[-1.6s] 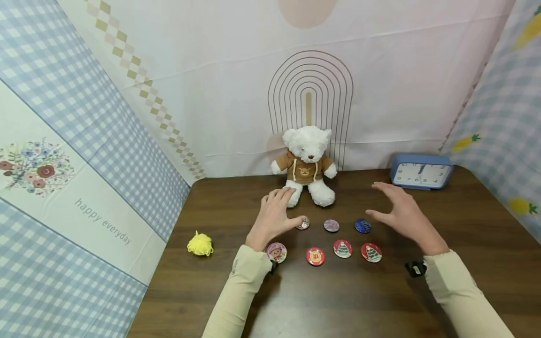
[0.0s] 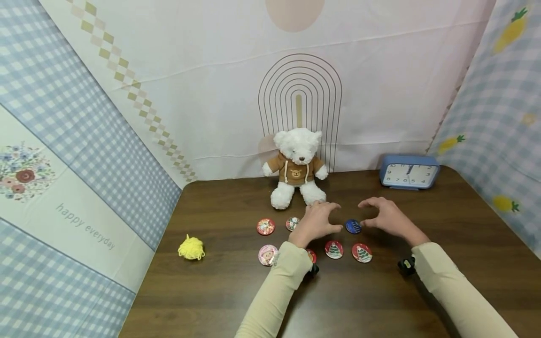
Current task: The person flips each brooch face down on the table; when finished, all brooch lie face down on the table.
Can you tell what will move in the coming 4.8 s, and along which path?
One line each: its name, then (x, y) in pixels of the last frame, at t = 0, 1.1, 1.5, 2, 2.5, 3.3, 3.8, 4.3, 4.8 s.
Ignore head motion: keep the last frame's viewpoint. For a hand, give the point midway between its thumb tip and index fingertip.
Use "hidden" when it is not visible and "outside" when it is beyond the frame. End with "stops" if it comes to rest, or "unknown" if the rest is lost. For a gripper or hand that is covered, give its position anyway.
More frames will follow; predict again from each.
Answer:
left hand: (343, 217) (352, 227) (352, 228) (352, 227) (352, 226) (352, 226) (351, 227) (346, 218) (338, 217)
right hand: (361, 214) (360, 227) (359, 228) (361, 226) (359, 227) (358, 222) (360, 222) (353, 212) (345, 209)

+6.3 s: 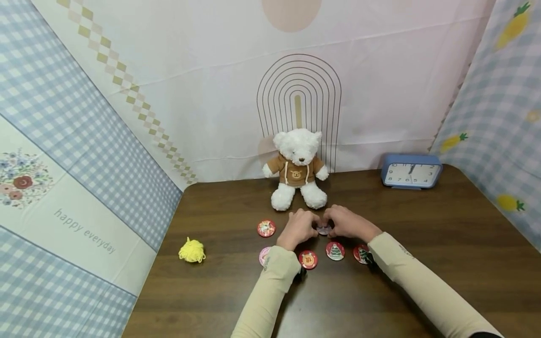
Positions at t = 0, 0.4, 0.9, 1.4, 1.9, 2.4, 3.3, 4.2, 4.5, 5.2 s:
left hand: (321, 230) (322, 229) (322, 226) (323, 224) (323, 225) (315, 225) (294, 228) stops
right hand: (329, 231) (328, 230) (327, 224) (330, 222) (330, 224) (324, 222) (301, 226) (302, 229) (300, 226) (299, 223)

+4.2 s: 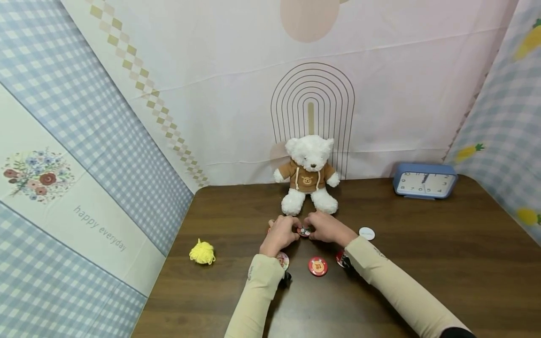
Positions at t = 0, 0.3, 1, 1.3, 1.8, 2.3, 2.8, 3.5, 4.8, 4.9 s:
left hand: (302, 233) (304, 231) (304, 230) (304, 231) (304, 231) (300, 229) (290, 230) (279, 233) (272, 234) (271, 234)
right hand: (312, 234) (310, 231) (309, 229) (310, 229) (312, 231) (306, 228) (296, 230) (283, 234) stops

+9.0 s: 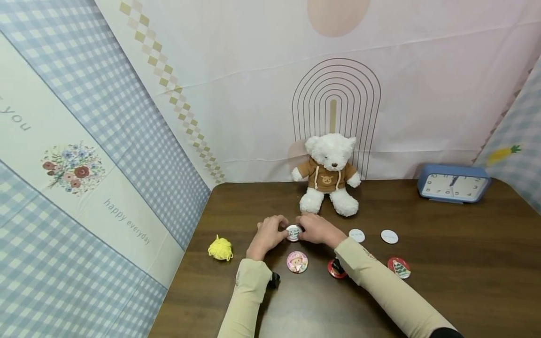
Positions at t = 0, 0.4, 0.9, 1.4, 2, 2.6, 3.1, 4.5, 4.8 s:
left hand: (290, 228) (289, 230) (288, 234) (287, 237) (290, 253) (288, 261) (292, 264) (289, 255) (289, 258)
right hand: (302, 233) (303, 233) (303, 236) (305, 246) (306, 257) (305, 265) (304, 266) (304, 260) (305, 259)

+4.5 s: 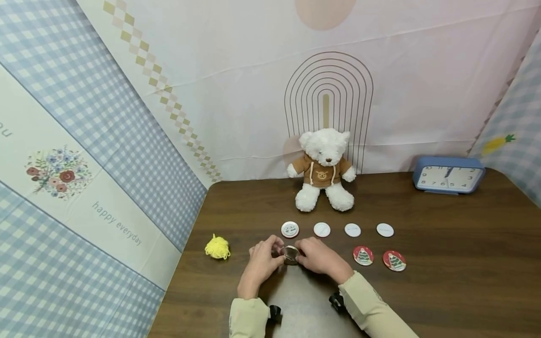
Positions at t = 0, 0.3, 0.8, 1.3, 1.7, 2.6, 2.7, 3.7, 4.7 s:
left hand: (285, 252) (285, 255) (287, 257) (286, 258) (287, 255) (306, 247) (310, 249) (325, 266) (328, 265)
right hand: (300, 257) (301, 255) (300, 254) (300, 255) (300, 253) (323, 252) (327, 253) (343, 265) (342, 264)

